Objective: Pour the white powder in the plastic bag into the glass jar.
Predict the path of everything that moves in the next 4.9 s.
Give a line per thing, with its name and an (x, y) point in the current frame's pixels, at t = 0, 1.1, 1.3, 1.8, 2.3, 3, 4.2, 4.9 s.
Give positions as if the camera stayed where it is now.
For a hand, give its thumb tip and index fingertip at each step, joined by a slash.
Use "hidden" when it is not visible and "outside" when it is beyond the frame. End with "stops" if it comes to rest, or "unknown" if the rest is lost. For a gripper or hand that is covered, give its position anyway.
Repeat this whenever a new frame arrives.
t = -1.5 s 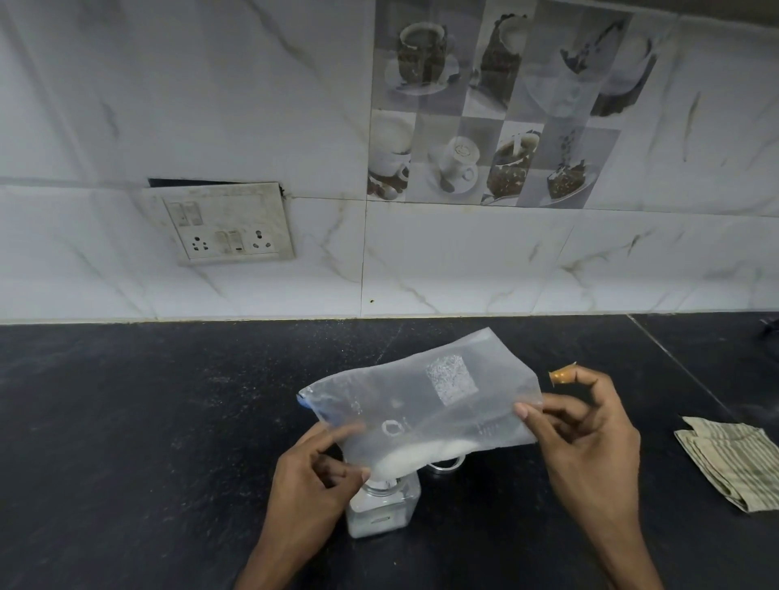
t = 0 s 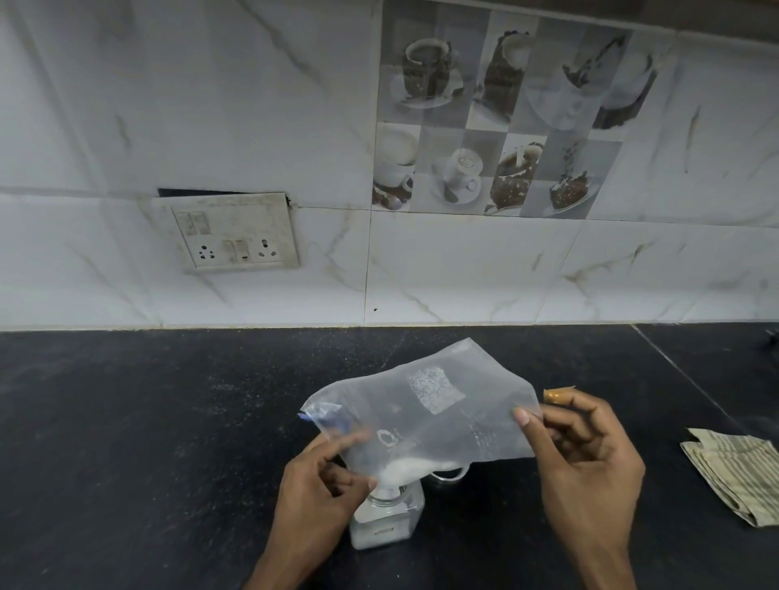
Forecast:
right hand: (526, 410)/(555, 392) (534, 408)/(561, 394) (532, 408)/(558, 394) (529, 411)/(555, 397) (526, 412)/(553, 392) (520, 407)/(540, 393) (501, 423)/(527, 393) (495, 423)/(541, 393)

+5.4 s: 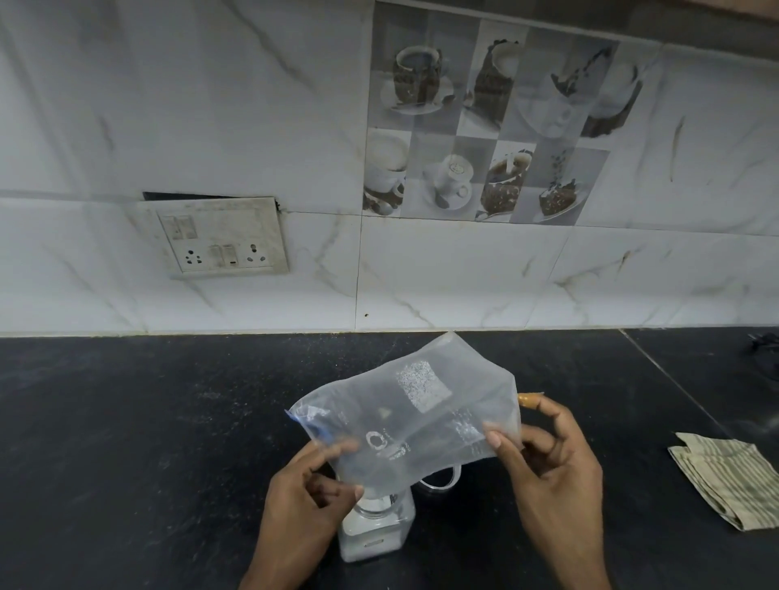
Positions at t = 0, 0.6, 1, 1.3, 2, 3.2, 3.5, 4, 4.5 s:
left hand: (359, 496)/(360, 448) (359, 496)/(359, 449) (360, 496)/(359, 450) (364, 493)/(361, 444) (364, 487)/(362, 440) (358, 494)/(363, 449) (359, 488)/(361, 446) (353, 482)/(355, 440) (363, 483)/(361, 446)
right hand: (488, 434)/(517, 397) (488, 429)/(503, 406) (498, 425)/(518, 398) (501, 419)/(531, 388) (493, 425)/(518, 394) (451, 344)/(479, 278) (453, 347)/(476, 297) (494, 435)/(519, 351) (485, 428)/(507, 386)

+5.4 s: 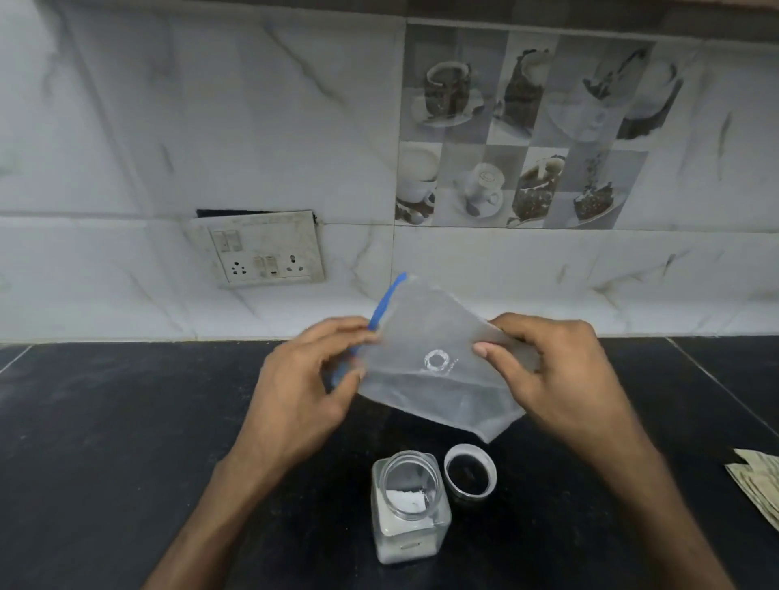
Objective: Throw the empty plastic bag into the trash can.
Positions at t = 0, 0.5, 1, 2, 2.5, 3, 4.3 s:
translucent plastic zip bag: (436, 361) (408, 371) (403, 390) (384, 376) (392, 395) (396, 395) outside
left hand: (359, 368)/(381, 330) (334, 369)/(312, 337) (350, 376)/(342, 339) (376, 375)/(364, 345) (352, 385)/(368, 376) (374, 404)/(378, 400) outside
right hand: (476, 344)/(483, 345) (458, 364)/(473, 340) (460, 407)/(491, 333) (407, 367)/(404, 363) (426, 382)/(416, 375) (425, 375)/(424, 364) outside

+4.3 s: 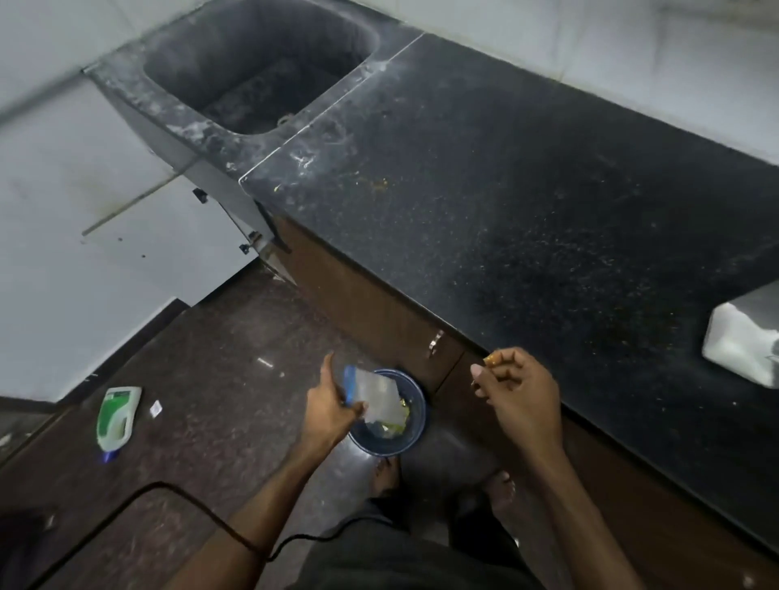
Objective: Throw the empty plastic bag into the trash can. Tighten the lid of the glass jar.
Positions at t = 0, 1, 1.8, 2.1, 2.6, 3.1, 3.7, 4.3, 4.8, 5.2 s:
translucent plastic zip bag: (375, 395) (395, 409) hidden hidden hidden hidden hidden hidden hidden hidden
square glass jar: (747, 338) (747, 338) (747, 338) outside (745, 315) hidden hidden hidden hidden hidden
left hand: (365, 407)/(332, 353) (376, 372)/(373, 366) outside outside outside unknown
right hand: (474, 368)/(487, 370) (538, 371)/(543, 374) outside outside outside unknown

